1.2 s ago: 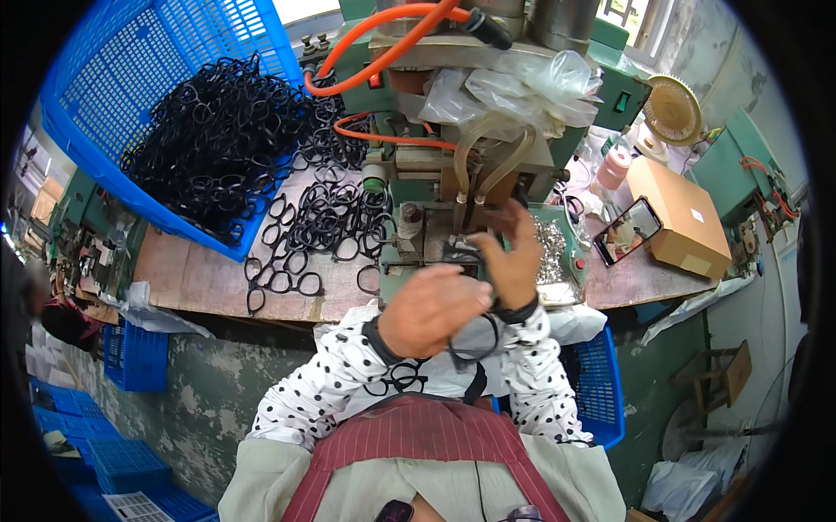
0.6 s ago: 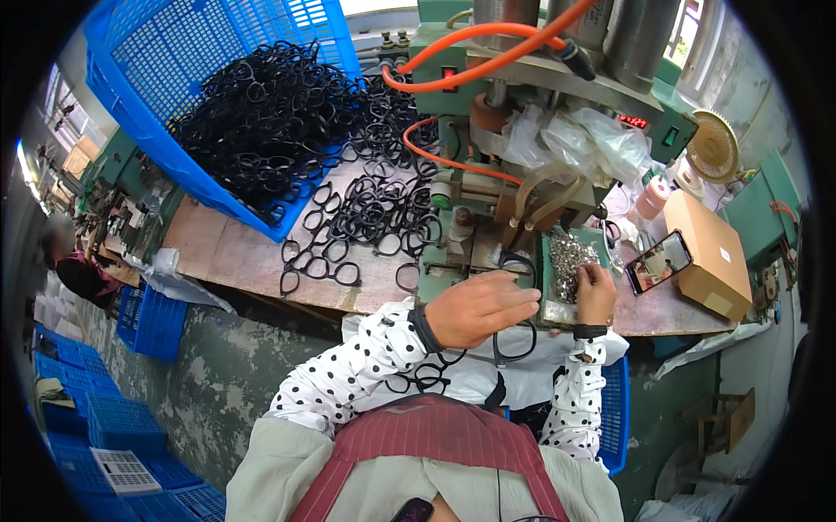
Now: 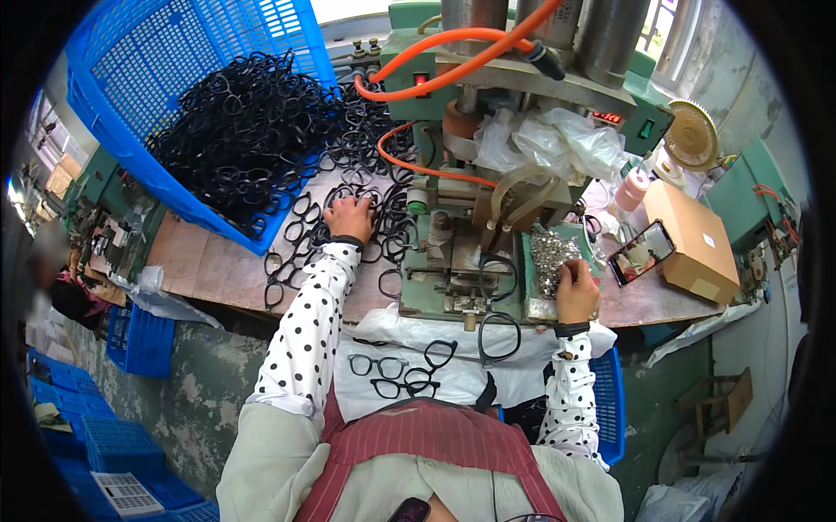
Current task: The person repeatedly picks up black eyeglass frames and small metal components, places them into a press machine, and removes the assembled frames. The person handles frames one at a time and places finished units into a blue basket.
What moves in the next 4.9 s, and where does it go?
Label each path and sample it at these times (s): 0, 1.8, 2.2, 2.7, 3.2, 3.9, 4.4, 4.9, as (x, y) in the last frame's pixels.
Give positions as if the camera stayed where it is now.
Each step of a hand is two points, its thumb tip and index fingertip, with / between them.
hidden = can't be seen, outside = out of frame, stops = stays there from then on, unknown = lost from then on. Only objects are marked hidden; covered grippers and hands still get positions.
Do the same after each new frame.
black eyeglass frame: hidden (420, 200) (426, 203) (427, 201) (492, 316) (490, 309) stops
left hand: (367, 214)/(365, 204) (420, 204)/(425, 201) (423, 205)/(426, 204) (423, 205)/(426, 202) (478, 319)/(505, 307) (478, 331)/(499, 305) (396, 227)/(407, 217) (375, 215)/(374, 220)
right hand: (564, 267)/(568, 264) (489, 243)/(521, 223) (486, 245)/(518, 233) (488, 245)/(521, 232) (512, 248)/(546, 220) (560, 264)/(563, 266) (562, 268)/(565, 264) (547, 257)/(548, 250)

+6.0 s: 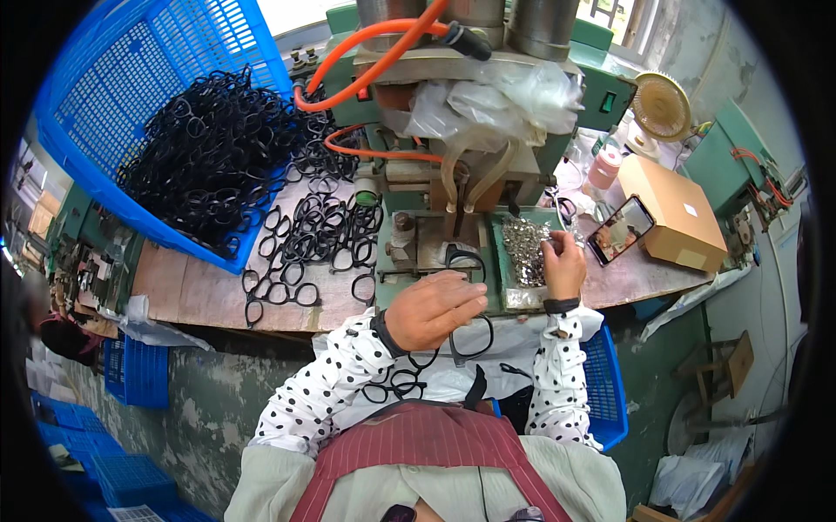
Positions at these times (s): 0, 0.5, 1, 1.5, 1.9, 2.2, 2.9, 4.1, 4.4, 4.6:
black eyeglass frame: (469, 305) (472, 304) (472, 304) (472, 304) (470, 306) (485, 342) hidden hidden hidden hidden
black eyeglass frame: hidden hidden (358, 221) (345, 218) (379, 247) (420, 299) (472, 305) stops
left hand: (462, 312)/(484, 300) (461, 326)/(470, 298) (373, 234)/(368, 228) (348, 226)/(340, 216) (375, 246)/(373, 233) (421, 280)/(429, 264) (463, 314)/(484, 299) (322, 227)/(317, 237) (324, 229)/(319, 225) (329, 224)/(327, 214)
right hand: (541, 245)/(551, 234) (547, 246)/(550, 244) (549, 245)/(553, 241) (498, 247)/(498, 235) (464, 241)/(480, 219) (457, 240)/(478, 214) (536, 233)/(552, 221) (535, 246)/(535, 239) (493, 247)/(501, 227) (473, 255)/(491, 229)

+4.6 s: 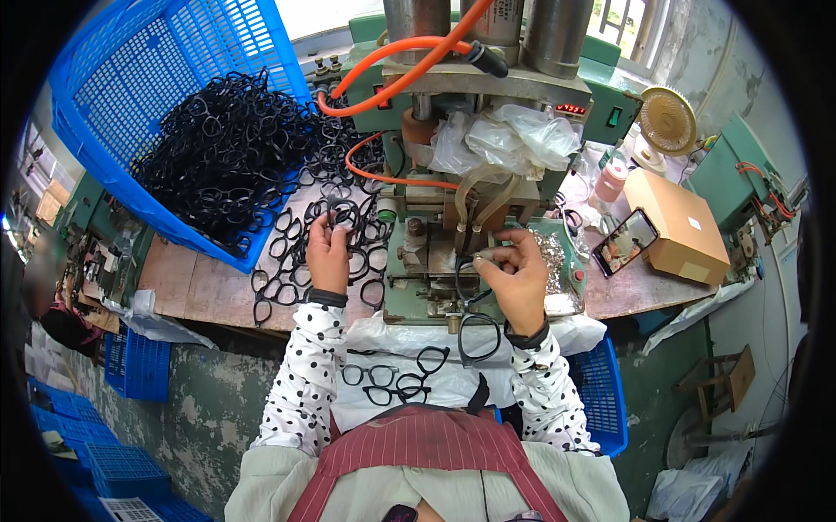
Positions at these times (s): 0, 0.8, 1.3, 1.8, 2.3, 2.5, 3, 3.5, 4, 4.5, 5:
black eyeglass frame: (332, 223) (407, 295) (383, 202) (346, 202) (368, 201) (372, 202) (375, 205) (479, 315) (474, 308) (481, 307) (481, 307)
left hand: (339, 228)/(338, 219) (426, 281)/(436, 265) (385, 213)/(389, 199) (367, 217)/(373, 199) (381, 215)/(384, 200) (383, 215)/(386, 199) (383, 215)/(388, 201) (466, 320)/(492, 309) (461, 316)/(487, 301) (323, 222)/(307, 218) (331, 234)/(326, 231)
right hand: (479, 262)/(497, 237) (463, 250)/(486, 218) (523, 255)/(531, 241) (537, 257)/(539, 252) (493, 249)/(495, 242) (478, 253)/(488, 244) (459, 251)/(488, 231) (541, 239)/(557, 225) (542, 266)/(549, 266) (553, 261)/(557, 259) (541, 257)/(540, 251)

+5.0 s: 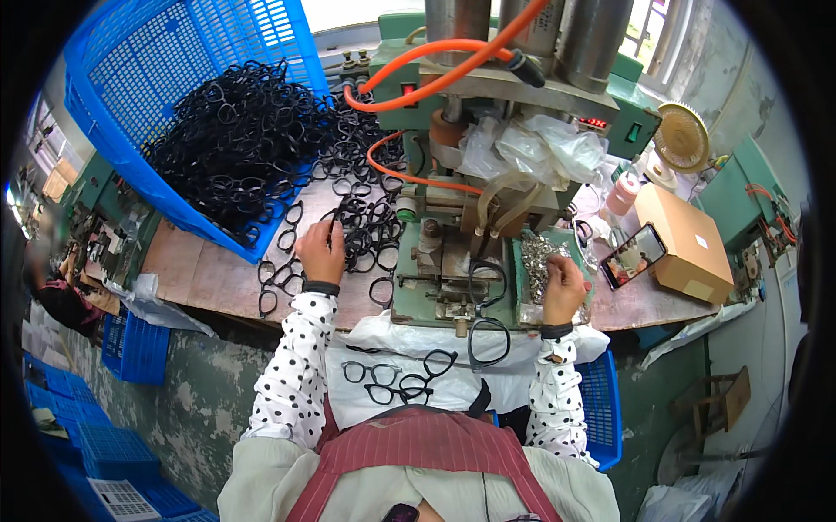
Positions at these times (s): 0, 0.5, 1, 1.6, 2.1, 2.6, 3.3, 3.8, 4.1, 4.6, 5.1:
black eyeglass frame: (487, 313) (497, 308) (439, 382) stops
black eyeglass frame: (332, 227) (478, 319) (490, 318) (487, 313) (463, 377) stops
black eyeglass frame: hidden hidden hidden hidden hidden (355, 246) (473, 329) (488, 312) stops
left hand: (343, 230)/(338, 226) (475, 316)/(502, 298) (478, 333)/(509, 319) (480, 330)/(507, 318) (333, 238)/(339, 229) (373, 241)/(366, 237) (474, 338)/(496, 330) (481, 327)/(508, 314) (477, 323)/(502, 310) (335, 258)/(329, 251) (404, 268)/(404, 262)
right hand: (551, 266)/(551, 260) (487, 262)/(499, 244) (513, 249)/(534, 228) (554, 266)/(559, 266) (559, 266)/(561, 262) (515, 260)/(514, 249) (479, 254)/(501, 231) (546, 275)/(555, 266) (556, 268)/(559, 267) (559, 268)/(560, 265) (535, 261)/(538, 254)

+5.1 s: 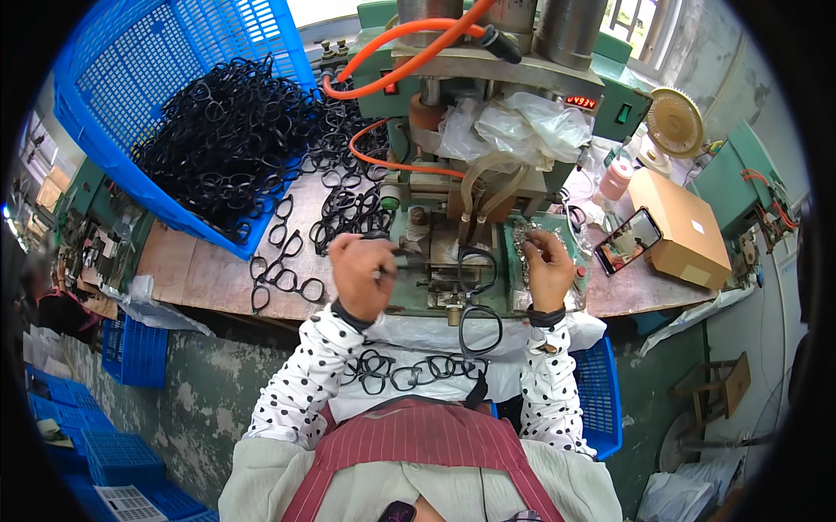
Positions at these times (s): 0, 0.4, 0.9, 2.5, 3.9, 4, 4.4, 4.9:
black eyeglass frame: (478, 301) (485, 299) (451, 329) (451, 329) hidden hidden hidden hidden
black eyeglass frame: (389, 258) (466, 302) (402, 213) (480, 301) (480, 301) hidden hidden hidden
black eyeglass frame: hidden hidden hidden hidden (399, 208) (431, 276) (477, 305) (468, 304)
left hand: (391, 257)/(390, 252) (473, 314)/(487, 293) (403, 229)/(405, 205) (362, 252)/(364, 243) (402, 220)/(401, 204) (436, 286)/(454, 262) (468, 311)/(493, 296) (463, 323)/(477, 296)
right hand: (526, 246)/(528, 239) (483, 246)/(485, 232) (470, 237)/(494, 220) (549, 260)/(550, 257) (464, 236)/(498, 213) (463, 239)/(494, 215) (565, 253)/(573, 248) (553, 255)/(553, 249)

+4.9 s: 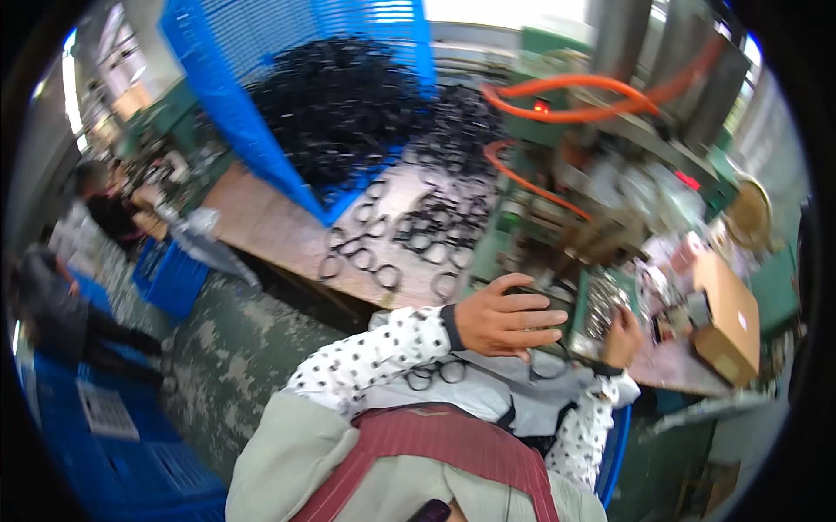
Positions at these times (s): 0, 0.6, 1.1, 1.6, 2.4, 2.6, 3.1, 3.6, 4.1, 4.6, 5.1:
black eyeglass frame: hidden hidden (462, 228) (515, 293) (560, 330) (554, 347) (554, 347) (554, 347) (554, 347) hidden hidden
black eyeglass frame: hidden hidden hidden hidden hidden hidden hidden (436, 220) (518, 220) (522, 260) (553, 332)
left hand: (532, 349)/(554, 328) (452, 212)/(447, 211) (462, 238)/(454, 216) (509, 303)/(524, 291) (539, 341)/(566, 333) (536, 354)/(561, 334) (450, 223)/(443, 215) (436, 231)/(433, 220) (516, 227)/(513, 216) (524, 271)/(533, 253) (541, 339)/(566, 333)
right hand: (615, 312)/(617, 307) (615, 319)/(616, 313) (575, 294)/(581, 280) (559, 272)/(584, 261) (605, 306)/(608, 302) (610, 310)/(613, 306) (628, 304)/(635, 298) (611, 300)/(614, 290) (563, 283)/(574, 275) (554, 269)/(581, 263) (613, 324)/(624, 323)

